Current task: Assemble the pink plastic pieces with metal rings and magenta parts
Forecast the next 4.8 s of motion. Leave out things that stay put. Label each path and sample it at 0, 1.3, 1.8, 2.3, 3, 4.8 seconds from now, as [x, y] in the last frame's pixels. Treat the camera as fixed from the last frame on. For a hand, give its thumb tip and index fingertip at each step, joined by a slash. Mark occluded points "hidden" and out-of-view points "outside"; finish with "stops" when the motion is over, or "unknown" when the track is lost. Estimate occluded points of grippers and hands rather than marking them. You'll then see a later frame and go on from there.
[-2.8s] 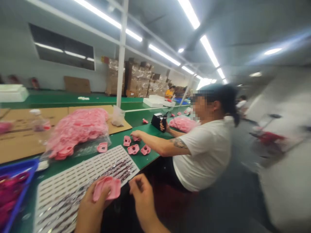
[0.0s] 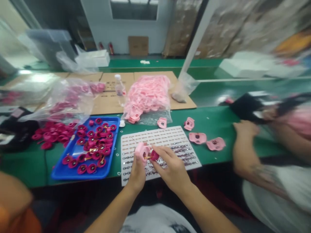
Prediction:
pink plastic shell: [142, 153] [156, 149] [206, 121] [206, 126] stops
magenta round part: [154, 155] [172, 156] hidden hidden hidden hidden
small metal ring: hidden hidden hidden hidden [197, 146] [177, 181]
left hand: [137, 153]/[144, 142] [167, 153]/[170, 145] [175, 156]/[171, 146] [149, 168]/[146, 159] [154, 191]/[151, 178] [169, 171]/[171, 174]
right hand: [156, 160]/[154, 147] [179, 165]/[180, 148] [224, 119]/[222, 117] [194, 126]/[191, 123] [201, 150]/[193, 145] [190, 188]/[186, 190]

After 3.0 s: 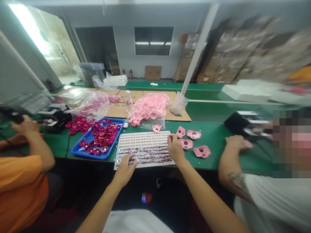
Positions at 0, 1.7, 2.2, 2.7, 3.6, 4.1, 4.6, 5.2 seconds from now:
pink plastic shell: [156, 128] [156, 128] [156, 128] [156, 132] [135, 145] [102, 149] [73, 163] [110, 147]
magenta round part: hidden hidden hidden hidden hidden hidden [111, 123] [112, 146]
small metal ring: [171, 137] [149, 153] hidden hidden hidden hidden hidden hidden
left hand: [135, 162]/[136, 156] [147, 149]/[149, 153] [155, 129]/[153, 129] [155, 125]/[155, 125] [127, 143]/[127, 141] [99, 147]/[98, 140] [58, 165]/[69, 154] [98, 147]/[110, 137]
right hand: [171, 139]/[168, 137] [153, 152]/[152, 155] unknown

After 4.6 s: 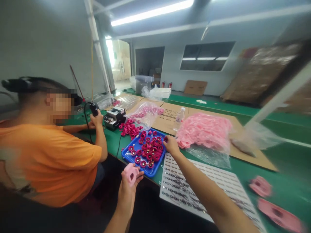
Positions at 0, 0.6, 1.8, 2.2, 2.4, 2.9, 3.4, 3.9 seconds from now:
pink plastic shell: [131, 173] [165, 172] [197, 187] [262, 193] [282, 195] stops
magenta round part: [166, 139] [190, 184] [229, 200] hidden hidden hidden hidden hidden
small metal ring: hidden hidden hidden hidden hidden hidden [243, 186] [218, 190]
left hand: [125, 174]/[133, 165] [165, 172]/[175, 162] [225, 197]/[220, 187] [200, 196]/[193, 185] [197, 196]/[191, 185] [189, 196]/[185, 185] [189, 195]/[186, 186] [214, 191]/[216, 191]
right hand: [163, 139]/[164, 137] [192, 192]/[192, 179] [239, 204]/[238, 188] unknown

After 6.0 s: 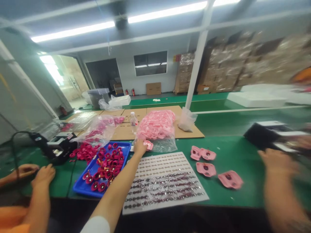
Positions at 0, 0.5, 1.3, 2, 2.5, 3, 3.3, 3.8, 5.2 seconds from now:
pink plastic shell: hidden hidden [140, 144] [145, 183] [130, 201] [81, 221] [80, 218] [107, 198] [208, 157]
magenta round part: hidden hidden hidden hidden hidden [109, 173] [107, 179] [112, 203] hidden

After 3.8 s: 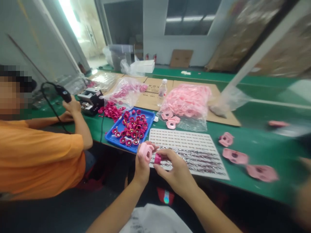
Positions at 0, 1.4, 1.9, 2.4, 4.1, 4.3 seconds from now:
pink plastic shell: [146, 153] [267, 146] [251, 147] stops
small metal ring: hidden hidden hidden hidden [213, 158] [229, 163]
left hand: [137, 154]/[153, 147] [208, 173]/[205, 165] [177, 174]/[175, 167] [171, 167]/[171, 162] [202, 154]/[203, 157] [188, 137]/[186, 140]
right hand: [161, 164]/[158, 154] [272, 152]/[264, 147] [261, 140]/[261, 136] unknown

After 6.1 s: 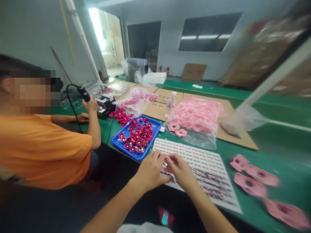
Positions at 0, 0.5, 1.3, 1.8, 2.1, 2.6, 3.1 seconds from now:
pink plastic shell: [166, 166] [122, 165] [144, 164] [158, 171] [159, 172] [160, 173] [163, 173]
magenta round part: hidden [134, 140] [155, 160] [174, 169] [171, 175] [176, 179] [179, 179]
left hand: [174, 175]/[174, 158] [115, 165]/[122, 159] [137, 171]/[145, 156] [156, 174]/[162, 164] [159, 178]/[164, 165] [164, 178]/[165, 165] [168, 181]/[168, 166]
right hand: [170, 159]/[165, 159] [136, 144]/[137, 138] [156, 163]/[158, 153] [174, 174]/[177, 161] [174, 180]/[172, 168] [181, 191]/[180, 176] [184, 189]/[181, 178]

